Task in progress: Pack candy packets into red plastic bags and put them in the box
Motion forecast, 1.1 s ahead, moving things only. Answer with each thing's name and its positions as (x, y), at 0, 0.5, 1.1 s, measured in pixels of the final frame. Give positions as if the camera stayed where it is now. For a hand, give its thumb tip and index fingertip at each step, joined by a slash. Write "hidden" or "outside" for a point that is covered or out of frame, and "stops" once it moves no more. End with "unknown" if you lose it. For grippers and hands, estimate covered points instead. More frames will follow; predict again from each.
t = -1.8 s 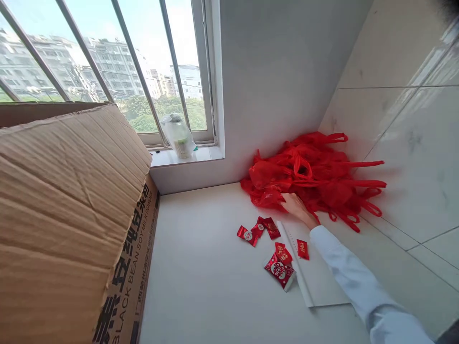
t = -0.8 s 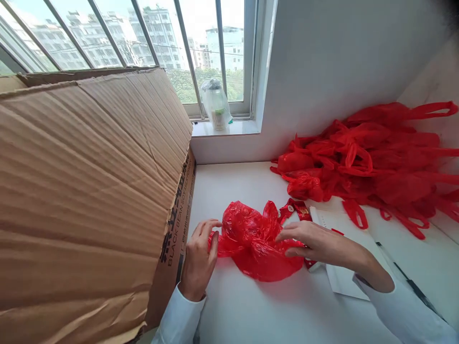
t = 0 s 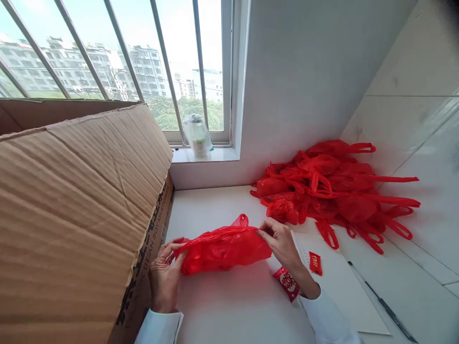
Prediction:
red plastic bag: (222, 248) (217, 267) (232, 270)
left hand: (188, 247)/(188, 249) (222, 276)/(223, 282) (223, 289)/(201, 252)
right hand: (258, 232)/(263, 240) (238, 268)/(237, 271) (279, 254)/(278, 236)

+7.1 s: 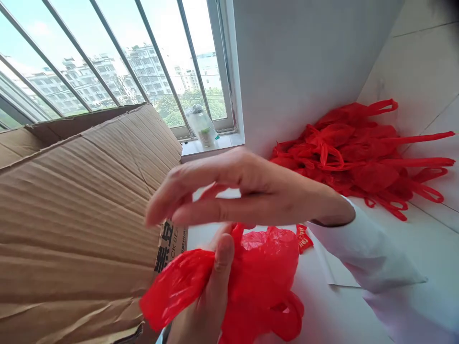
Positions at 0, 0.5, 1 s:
right hand: (195, 218)/(173, 220) (243, 212)/(243, 214) (244, 247)/(220, 256)

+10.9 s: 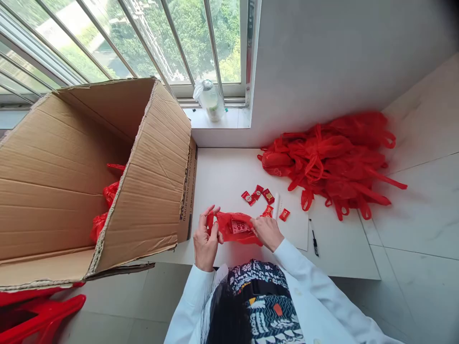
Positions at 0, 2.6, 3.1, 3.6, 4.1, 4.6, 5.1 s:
red plastic bag: (235, 227) (240, 235) (242, 234) (236, 237) (238, 235) stops
small red candy packet: (247, 198) (247, 198) (247, 198) (247, 198) (247, 198) (250, 203) (258, 197)
left hand: (218, 222)/(215, 207) (220, 240)/(227, 212) (218, 242)/(225, 212) (219, 244)/(225, 212) (219, 239)/(227, 211) (218, 231)/(222, 205) (214, 229)/(210, 215)

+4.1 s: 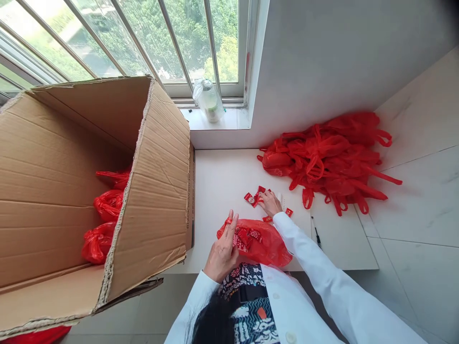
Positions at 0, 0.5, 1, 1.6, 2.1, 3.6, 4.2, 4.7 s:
red plastic bag: (257, 242) (257, 242) (251, 240) (249, 244) (261, 251) (260, 244) (256, 242) (251, 227)
small red candy packet: (250, 199) (257, 205) (262, 197) stops
left hand: (231, 246)/(238, 216) (230, 238)/(233, 210) (226, 236)/(220, 221) (230, 250)/(227, 238) (237, 256)/(230, 266) (270, 246)/(267, 242) (268, 231)/(266, 228) (241, 212)/(248, 212)
right hand: (261, 201)/(259, 198) (257, 212)/(259, 207) (287, 238)/(279, 218) (272, 239)/(267, 245) unknown

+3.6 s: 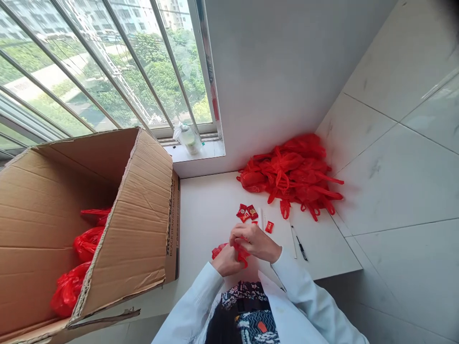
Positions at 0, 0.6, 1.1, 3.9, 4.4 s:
red plastic bag: (233, 254) (229, 252) (230, 242) hidden hidden
left hand: (246, 257)/(242, 254) (240, 240)/(239, 239) (219, 229)/(227, 229) unknown
right hand: (238, 241)/(232, 249) (239, 238)/(239, 241) (225, 232)/(218, 234) (166, 164)/(167, 157) (307, 173)/(319, 173)

